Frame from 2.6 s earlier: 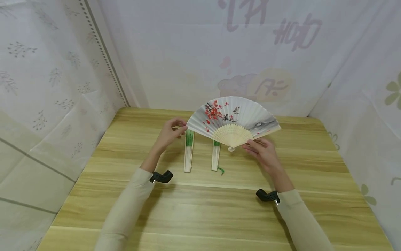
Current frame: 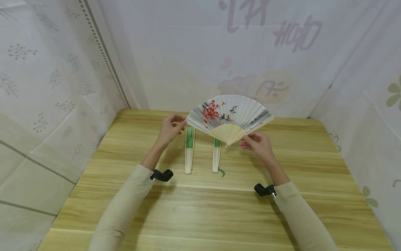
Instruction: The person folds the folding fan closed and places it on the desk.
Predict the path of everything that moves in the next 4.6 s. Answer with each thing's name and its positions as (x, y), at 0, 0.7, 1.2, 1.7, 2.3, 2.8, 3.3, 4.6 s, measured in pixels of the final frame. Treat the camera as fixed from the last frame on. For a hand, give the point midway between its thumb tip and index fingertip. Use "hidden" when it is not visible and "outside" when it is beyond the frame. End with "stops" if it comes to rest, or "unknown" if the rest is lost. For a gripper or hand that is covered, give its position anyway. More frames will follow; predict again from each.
white folding fan with red blossoms: (229, 121) (228, 121) (227, 122) (225, 122) (224, 123) (223, 124) stops
left hand: (180, 120) (182, 116) (183, 115) (183, 113) (185, 110) (188, 107) (193, 106) (200, 106)
right hand: (239, 138) (237, 137) (235, 138) (233, 138) (230, 138) (227, 138) (227, 139) (222, 138)

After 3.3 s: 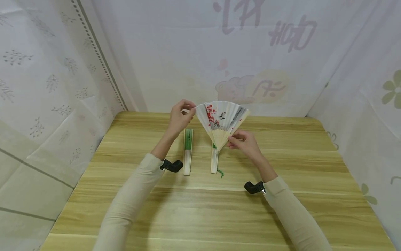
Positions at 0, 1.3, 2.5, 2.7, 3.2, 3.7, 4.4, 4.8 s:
left hand: (190, 107) (197, 107) (203, 106) stops
right hand: (224, 139) (220, 138) (216, 139) (216, 139) (216, 139) (218, 138) (215, 139) (215, 140)

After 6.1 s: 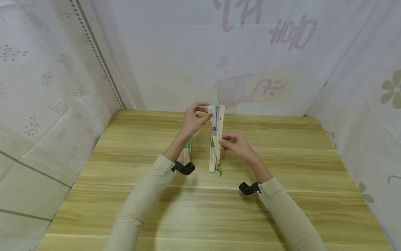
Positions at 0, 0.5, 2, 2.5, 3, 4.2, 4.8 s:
white folding fan with red blossoms: (217, 132) (216, 131) (214, 133) (212, 132) (218, 136) (233, 142) (239, 145)
left hand: (205, 110) (206, 108) (205, 111) (205, 110) (210, 131) (226, 144) (232, 150)
right hand: (214, 142) (213, 141) (209, 141) (208, 140) (215, 140) (230, 146) (237, 149)

